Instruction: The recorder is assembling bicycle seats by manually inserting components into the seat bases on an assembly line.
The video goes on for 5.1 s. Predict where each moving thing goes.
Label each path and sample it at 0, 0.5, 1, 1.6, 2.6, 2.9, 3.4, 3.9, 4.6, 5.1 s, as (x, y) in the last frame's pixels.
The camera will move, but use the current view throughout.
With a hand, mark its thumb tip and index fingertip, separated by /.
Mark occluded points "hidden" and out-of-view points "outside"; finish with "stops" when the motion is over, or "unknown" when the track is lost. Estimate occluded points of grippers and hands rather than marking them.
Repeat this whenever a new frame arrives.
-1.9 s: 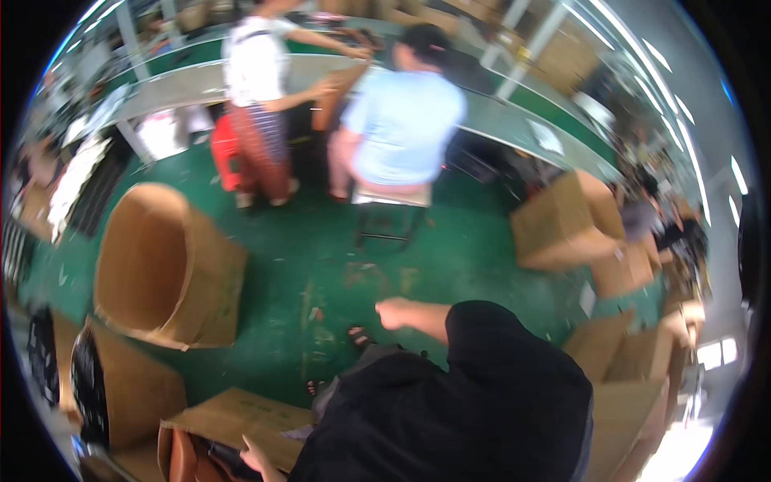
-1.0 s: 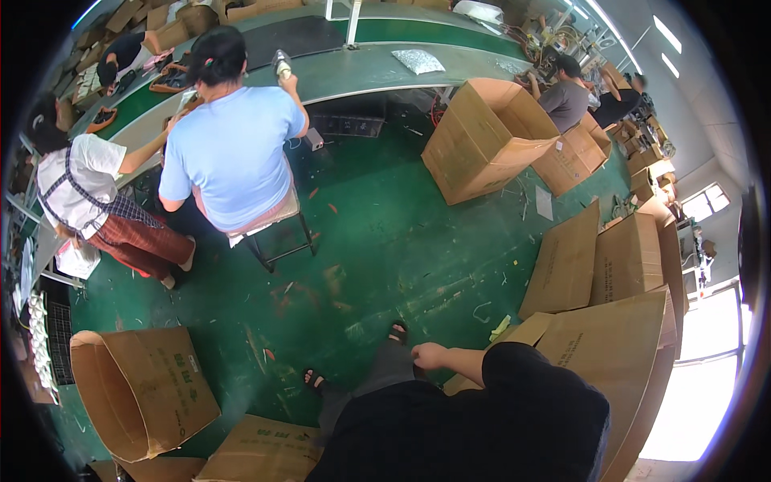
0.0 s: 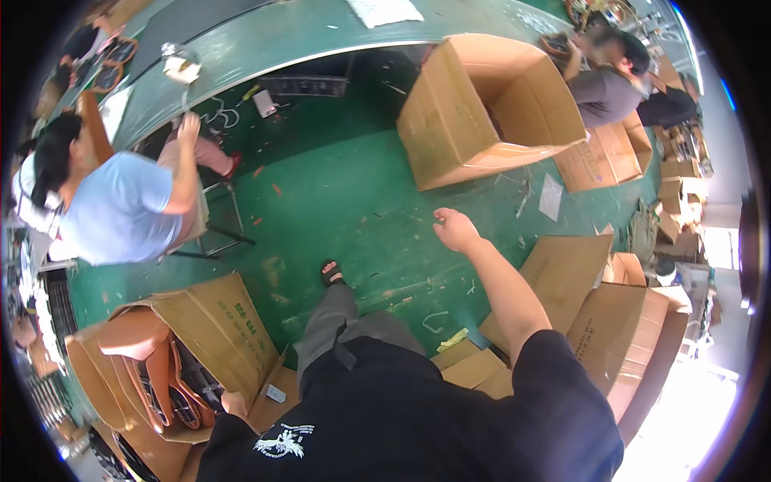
cardboard box full of brown seats: (193, 349) (210, 322) (230, 308) (225, 292) (221, 304) (240, 285) (315, 229) (325, 175) (303, 135) (303, 135)
mostly empty cardboard box: (488, 111) (494, 101) (503, 130) (504, 112) hidden hidden hidden hidden (473, 32) (473, 32)
clear bag of metal nuts: (383, 10) (383, 10) (383, 10) (383, 10) (383, 10) (383, 10) (383, 10) (383, 10) outside (370, 9)
left hand: (231, 390)/(233, 389) (269, 353)/(266, 350) (308, 313)/(306, 316) (318, 308)/(316, 310) (323, 318)/(319, 314) (364, 278)/(366, 278) (435, 195)/(434, 198) (443, 172)/(443, 175) (314, 49)/(304, 46) (352, 8)/(337, 16)
right hand: (435, 227)/(435, 217) (484, 144)/(497, 126) (533, 198)/(536, 197) (484, 136)/(491, 139) (232, 222)/(235, 224) (281, 180)/(284, 189) (337, 117)/(336, 123) (363, 84)/(369, 90) (377, 3)/(374, 4) (391, 13)/(395, 16)

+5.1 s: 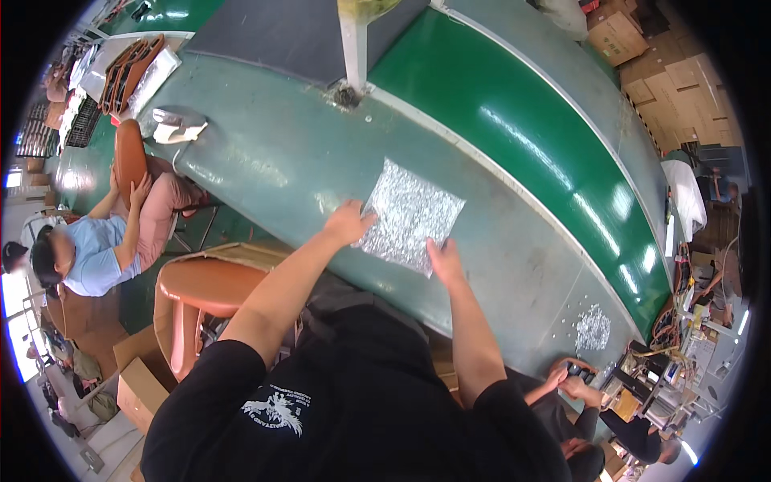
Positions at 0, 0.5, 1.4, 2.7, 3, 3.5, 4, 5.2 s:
clear bag of metal nuts: (410, 217) (399, 195) (370, 161) stops
brown bicycle seat with black base: (214, 284) (214, 284) (214, 284) (224, 279) (221, 282) (221, 284) (223, 251) (487, 263)
brown bicycle seat with black base: (226, 338) (226, 338) (226, 338) (226, 338) (226, 338) (226, 338) (226, 338) (228, 319)
left hand: (372, 217)/(357, 205) (370, 180)/(355, 183) (247, 322)/(239, 299) (215, 291)/(223, 298) (216, 287)/(225, 296) (204, 283)/(200, 304) (248, 299)/(232, 297) (229, 334)/(220, 340)
right hand: (427, 242)/(442, 236) (407, 213)/(420, 210) (409, 273)/(413, 264) (393, 291)/(389, 277) (374, 286)/(371, 271) (402, 304)/(403, 293) (346, 242)/(339, 243) (485, 292)/(507, 280)

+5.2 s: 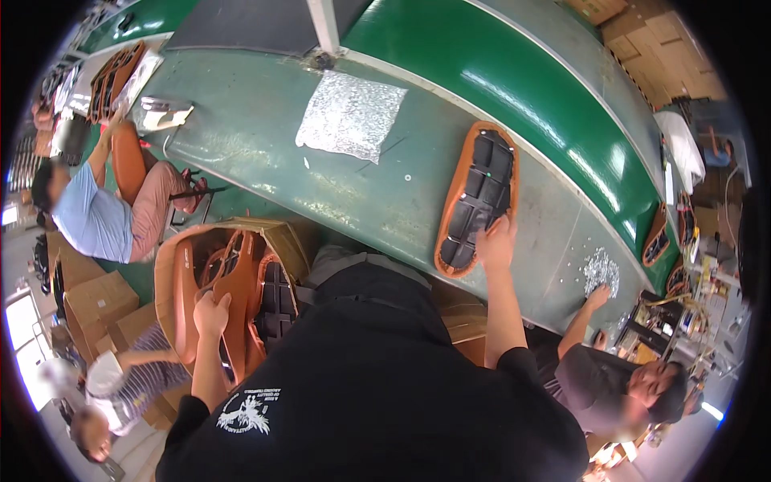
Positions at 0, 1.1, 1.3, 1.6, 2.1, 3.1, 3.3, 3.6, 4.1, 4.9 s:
brown bicycle seat with black base: (478, 199) (489, 195) (485, 193) (474, 181) stops
brown bicycle seat with black base: (229, 295) (420, 165) (415, 158) stops
handful of metal nuts: hidden hidden hidden hidden hidden hidden hidden (315, 126) (337, 143) (381, 179)
left hand: (224, 295)/(216, 303) (461, 189)/(452, 187) (407, 135)/(405, 129) (349, 115)/(347, 113) (347, 120)/(350, 110) (324, 129)/(324, 116) (326, 126)/(326, 114) (316, 117)/(323, 119) (390, 137)/(416, 136) (386, 162)/(395, 168)
right hand: (481, 230)/(502, 216) (449, 205)/(471, 192) (443, 204)/(469, 194) (442, 181)/(458, 187) (423, 160)/(442, 140) (333, 125)/(335, 121) (332, 118)/(338, 118) (334, 93)/(339, 103) (382, 156)/(382, 147) (417, 106)/(414, 104)

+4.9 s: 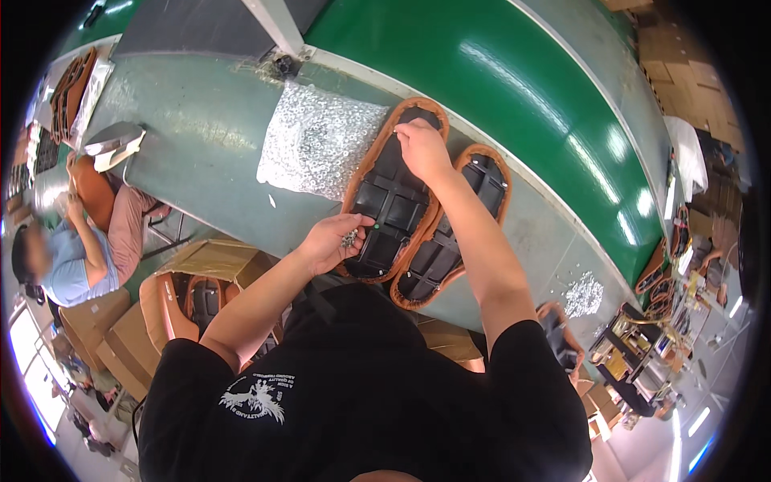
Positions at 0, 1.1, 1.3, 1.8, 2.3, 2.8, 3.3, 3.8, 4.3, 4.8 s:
handful of metal nuts: (351, 239) (347, 244) (346, 239) (347, 240) (348, 231) (377, 212) (361, 244) (357, 241) (340, 251) (327, 276)
left hand: (357, 217)/(368, 222) (356, 223)/(366, 226) (355, 224)/(366, 222) (359, 217)/(365, 226) (359, 207)/(365, 220) (384, 190)/(398, 200) (372, 228)/(382, 229) (364, 224)/(375, 224) (343, 224)/(357, 232) (334, 260)/(341, 262)
right hand: (397, 134)/(394, 130) (390, 132)/(394, 135) (394, 134)/(399, 132) (393, 132)/(398, 128) (386, 166)/(396, 164) (425, 169)/(430, 165) (440, 153)/(436, 149) (433, 152)/(440, 151) (346, 263)/(353, 257) (360, 247)/(362, 244)

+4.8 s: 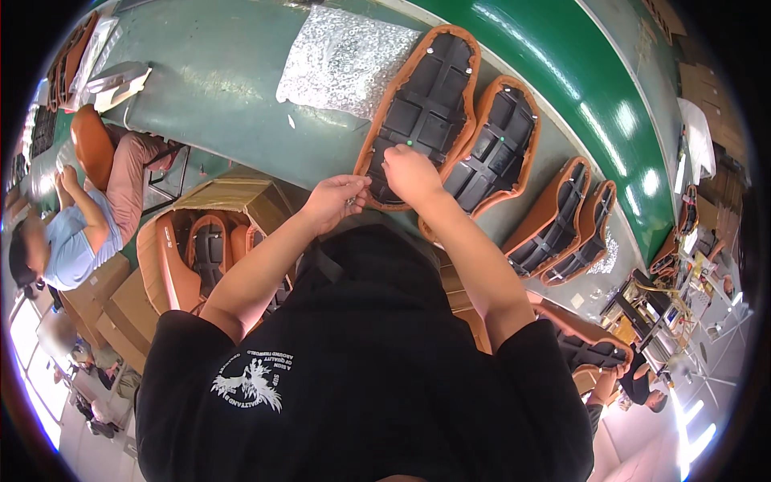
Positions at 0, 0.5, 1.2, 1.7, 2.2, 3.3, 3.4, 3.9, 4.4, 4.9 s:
handful of metal nuts: (352, 200) (344, 202) (336, 213) hidden hidden (345, 199) (348, 198) (356, 205) (363, 212) (371, 219)
left hand: (360, 181)/(367, 185) (345, 187)/(354, 190) (340, 191)/(347, 195) (341, 190)/(345, 193) (333, 184)/(341, 186) (346, 183)/(354, 183) (348, 185)/(356, 185) (350, 179)/(353, 188) (346, 179)/(345, 195) (382, 209)/(383, 218)
right hand: (389, 167)/(392, 164) (370, 186)/(372, 181) (367, 190)/(369, 185) (368, 183)/(371, 179) (372, 175)/(372, 174) (363, 179)/(375, 173) (366, 178)/(376, 174) (357, 180)/(374, 174) (365, 191)/(368, 183) (399, 211)/(401, 208)

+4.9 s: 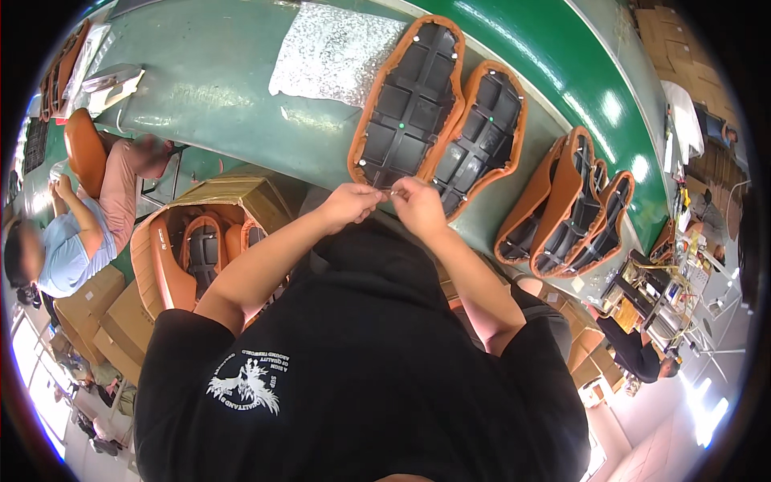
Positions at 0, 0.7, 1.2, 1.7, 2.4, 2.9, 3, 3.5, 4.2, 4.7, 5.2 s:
brown bicycle seat with black base: (479, 139) (479, 139) (479, 139) (479, 139) (479, 139) (479, 139) (479, 139) (466, 142) (427, 97) stops
brown bicycle seat with black base: (408, 106) (408, 106) (408, 106) (408, 106) (462, 8) outside stops
handful of metal nuts: (367, 205) hidden hidden hidden (323, 138) (374, 120) (376, 128) (375, 133) (399, 120) (405, 115) (406, 116)
left hand: (378, 193)/(379, 203) (360, 265)/(397, 251) outside outside (342, 122)/(358, 122) (381, 97)/(390, 111) (384, 105)/(391, 120) (385, 114)/(394, 125) (407, 96)/(417, 101) (419, 97)/(426, 105) (416, 101)/(427, 104)
right hand: (395, 195)/(397, 191) (411, 189)/(411, 184) (400, 183)/(407, 178) (393, 207)/(395, 210) (427, 67)/(417, 70) (445, 105)/(449, 99) (484, 122)/(495, 117) (492, 144)/(506, 152) (417, 118)/(420, 115) (461, 56)/(460, 53) (454, 53)/(461, 59)

